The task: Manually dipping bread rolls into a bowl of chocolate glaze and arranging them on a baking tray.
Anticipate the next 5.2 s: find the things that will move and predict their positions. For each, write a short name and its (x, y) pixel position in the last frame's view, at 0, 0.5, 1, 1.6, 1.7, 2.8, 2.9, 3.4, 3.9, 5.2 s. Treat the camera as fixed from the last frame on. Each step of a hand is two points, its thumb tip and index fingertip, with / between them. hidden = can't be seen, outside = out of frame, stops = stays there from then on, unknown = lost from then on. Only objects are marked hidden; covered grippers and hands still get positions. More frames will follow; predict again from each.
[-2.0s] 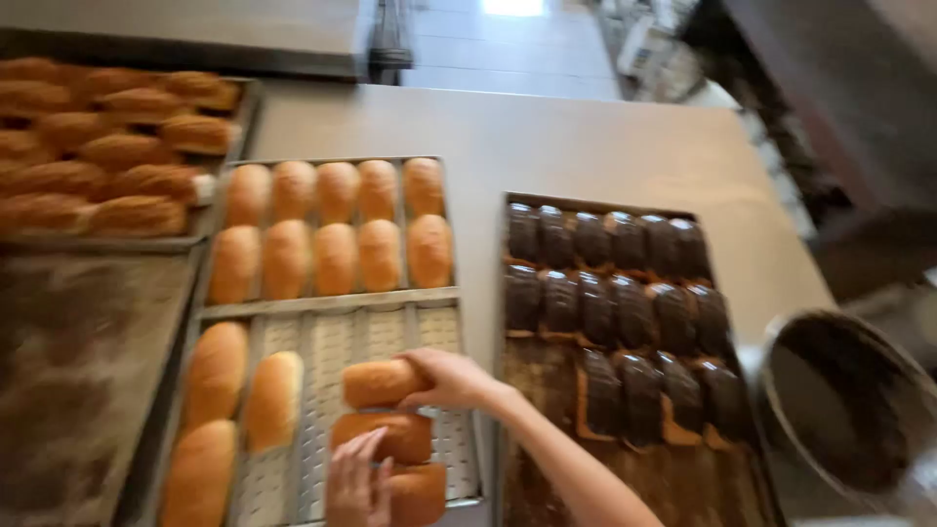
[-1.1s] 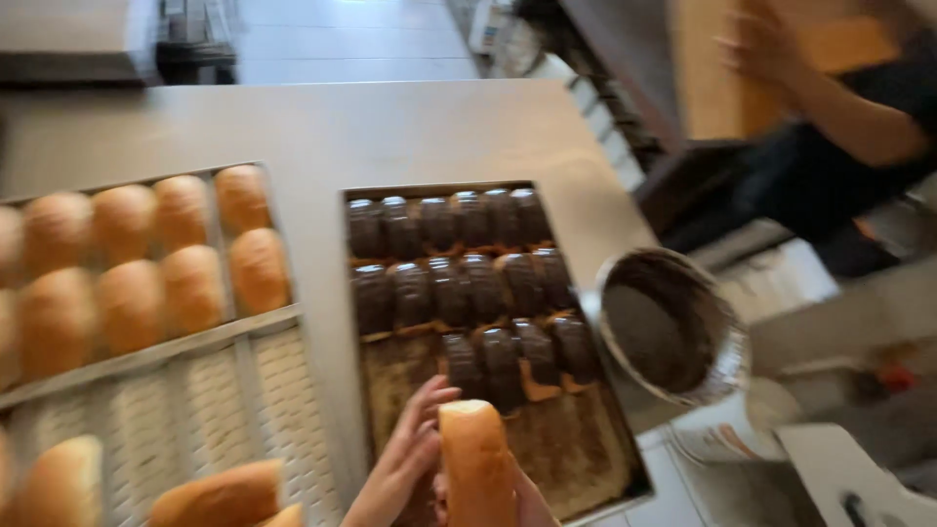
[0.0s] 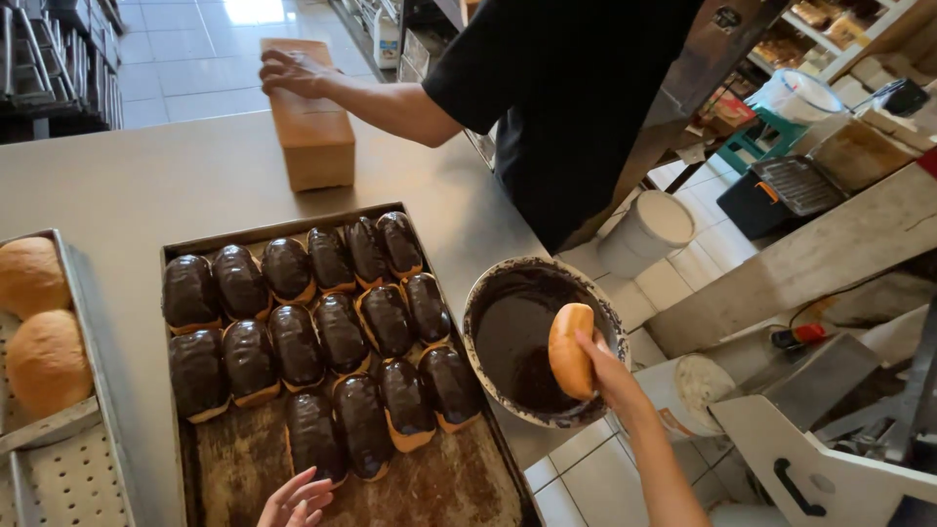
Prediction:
oblong bread roll: (571, 350) (542, 348) (528, 347) (517, 338) (514, 337) (587, 353) (580, 352) (538, 336) (551, 332) (558, 327)
left hand: (301, 497)/(311, 472) (288, 514)/(299, 486) (292, 520)/(301, 488) (290, 523)/(299, 489) (289, 523)/(299, 488) outside/(273, 505) outside/(275, 503) outside/(277, 499) (289, 514)/(296, 486) (286, 493)/(302, 463)
right hand: (580, 333)/(577, 326) (533, 347)/(551, 299) (520, 346)/(527, 302) (510, 336)/(502, 308) (506, 337)/(497, 308) (580, 337)/(566, 346) (571, 332)/(556, 336) (534, 330)/(529, 297) (551, 331)/(546, 294) (554, 333)/(566, 320)

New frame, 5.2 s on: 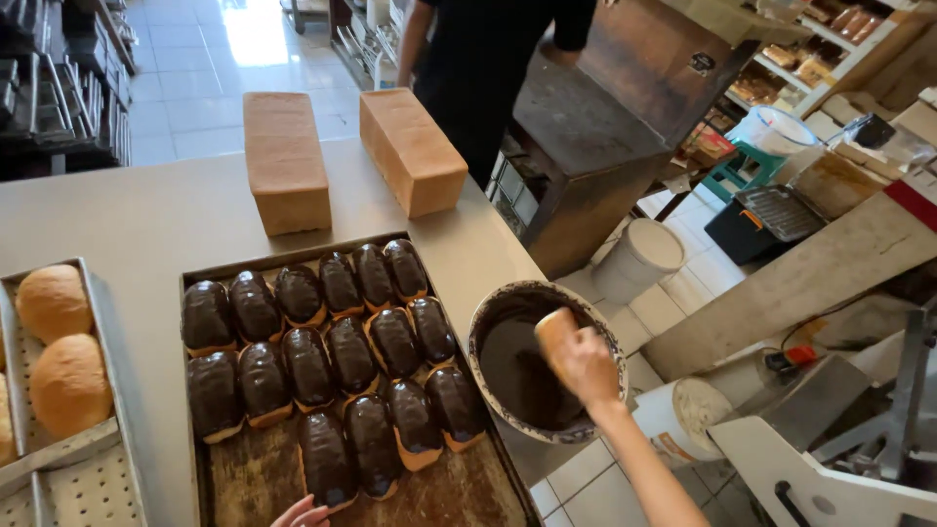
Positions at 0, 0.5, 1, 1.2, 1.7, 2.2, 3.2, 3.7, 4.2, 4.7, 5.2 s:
oblong bread roll: (562, 346) (556, 349) (554, 344) (563, 339) (575, 372) (573, 363) (200, 517) (255, 459) (251, 448) (242, 461) (242, 461)
left hand: (299, 517)/(314, 487) outside/(300, 506) outside/(305, 507) outside/(305, 505) outside/(313, 504) (442, 443)/(457, 421) (104, 510)/(184, 464) (204, 407)/(242, 421) (204, 396)/(254, 414) (169, 442)/(206, 433) outside
right hand: (559, 352)/(570, 339) (550, 349)/(558, 325) (556, 340)/(558, 307) (564, 339)/(563, 302) (579, 355)/(567, 352) (584, 343)/(539, 337) outside (249, 524)/(286, 504) (254, 526)/(293, 500) outside/(309, 510) outside

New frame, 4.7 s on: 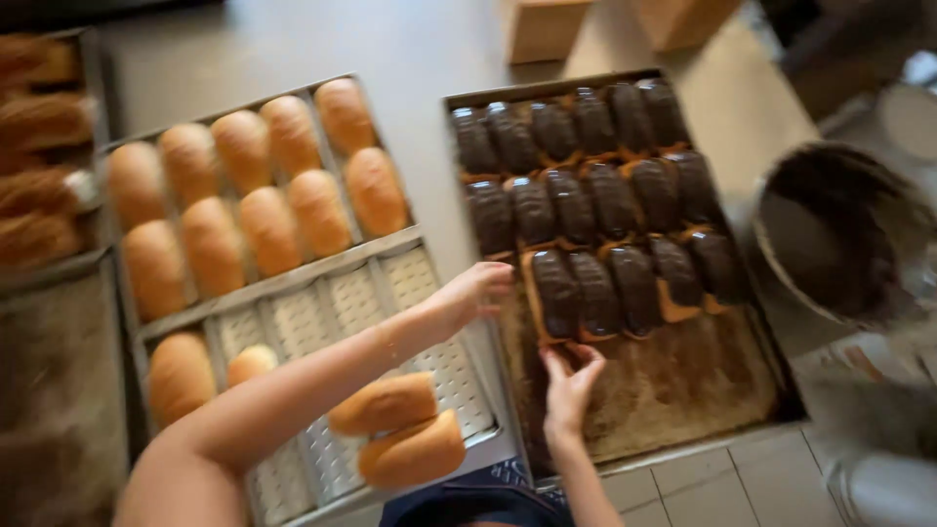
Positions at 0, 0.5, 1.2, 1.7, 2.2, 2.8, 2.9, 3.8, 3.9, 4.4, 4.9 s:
oblong bread roll: (384, 404) (398, 410) (575, 404) (801, 402) (816, 248) (787, 237) (785, 238) (821, 249) (846, 252) (910, 259) (857, 221)
left hand: (503, 270)/(513, 269) (402, 437)/(396, 368) (535, 413)/(542, 359) (672, 421)/(672, 397) (634, 399)/(630, 375) (650, 396)/(642, 376) (647, 400)/(639, 379) (645, 399)/(634, 376) (642, 400)/(630, 377) (635, 401)/(626, 377) (624, 402)/(616, 376)
right hand: (548, 356)/(578, 348) (514, 402)/(524, 366) (630, 388)/(572, 365) (857, 393)/(769, 386) (827, 245)/(850, 207) (791, 254)/(797, 204) (787, 249)/(791, 199) (820, 239)/(813, 215) (847, 237)/(827, 230) (918, 233)/(882, 248) (860, 226)/(863, 189)

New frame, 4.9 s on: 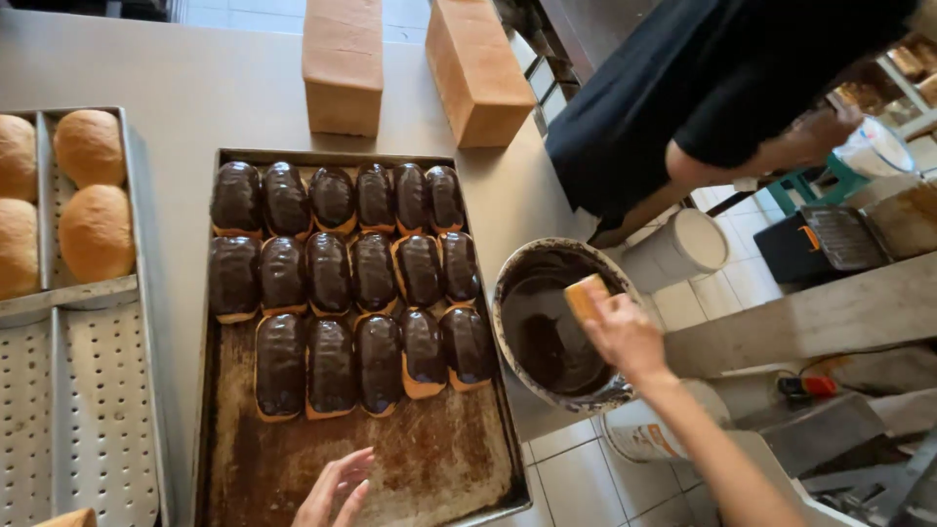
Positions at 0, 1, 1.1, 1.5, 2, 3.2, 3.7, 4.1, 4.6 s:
oblong bread roll: (596, 310) (572, 317) (562, 326) (578, 315) (555, 324) (595, 337) (296, 481) (220, 434) (247, 370)
left hand: (366, 488)/(367, 457) (361, 493)/(368, 462) (358, 493)/(366, 460) (358, 482)/(367, 450) (325, 460)/(338, 436) (481, 404)/(495, 377) (209, 472)/(264, 442) (110, 408)/(186, 397) (171, 314)/(234, 335)
right hand: (591, 315)/(594, 282) (574, 309)/(571, 280) (564, 316)/(574, 299) (579, 308)/(581, 278) (554, 327)/(550, 298) (612, 320)/(554, 304) (402, 491)/(340, 483) outside/(292, 483) (226, 441)/(261, 425)

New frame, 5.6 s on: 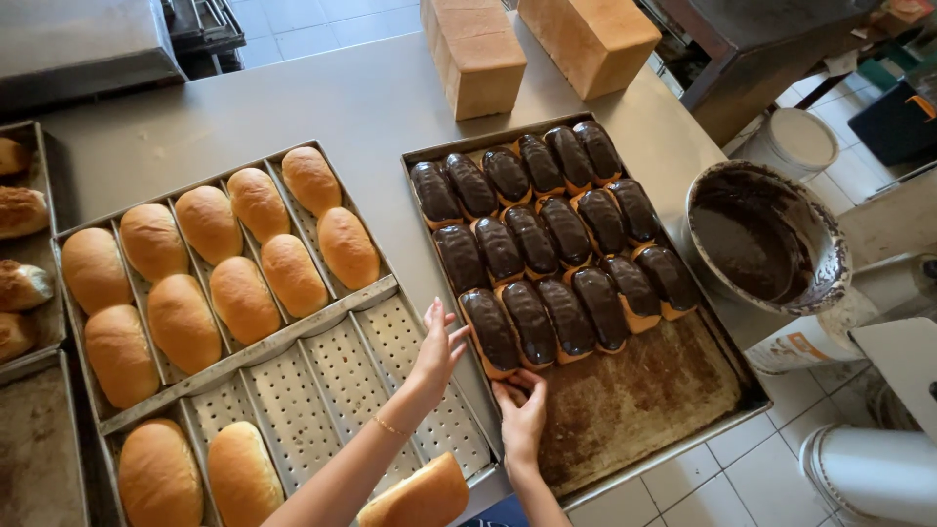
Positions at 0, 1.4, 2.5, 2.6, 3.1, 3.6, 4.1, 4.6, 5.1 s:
oblong bread roll: (489, 331) (460, 343) stops
oblong bread roll: (416, 496) (772, 352) (743, 245) (746, 243) (738, 235) (817, 248) (828, 246) (789, 242) (792, 225)
left hand: (436, 305)/(440, 303) (593, 423)/(564, 377) (628, 427)/(599, 399) (628, 426)/(600, 399) (631, 426)/(601, 402) (627, 432)/(598, 406) (622, 430)/(594, 407) (623, 429)/(599, 401) (633, 423)/(610, 394)
right hand: (496, 387)/(517, 373) (801, 348)/(749, 328) (728, 248)/(732, 200) (730, 247)/(746, 198) (724, 232)/(736, 193) (799, 232)/(781, 245) (825, 229)/(807, 247) (779, 238)/(766, 213) (778, 234)/(781, 200)

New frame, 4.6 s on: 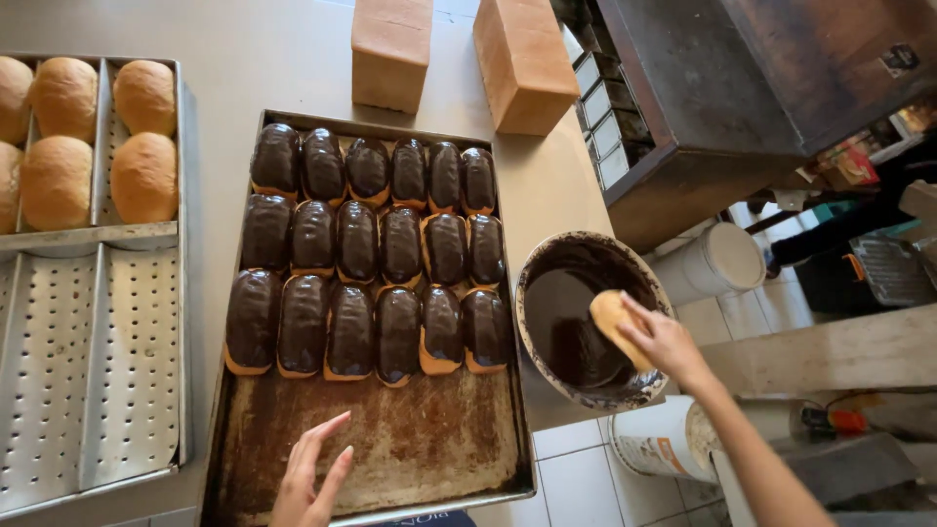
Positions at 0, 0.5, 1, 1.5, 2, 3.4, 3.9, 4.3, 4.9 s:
oblong bread roll: (624, 329) (623, 311) (604, 315) (581, 318) (601, 306) (634, 295) (488, 437) (475, 433) (493, 429)
left hand: (350, 458)/(348, 421) (359, 455)/(359, 418) (360, 457)/(362, 422) (361, 455)/(364, 421) (362, 450)/(365, 416) (436, 431)/(447, 397) (459, 394)/(479, 404) (458, 397)/(474, 399) (463, 390)/(482, 393)
right hand: (619, 323)/(623, 296) (618, 318)/(627, 284) (600, 314)/(613, 282) (579, 328)/(579, 294) (608, 309)/(622, 304) (647, 308)/(616, 288) (515, 460)/(481, 439) (456, 502)/(501, 479) (474, 486)/(512, 469)

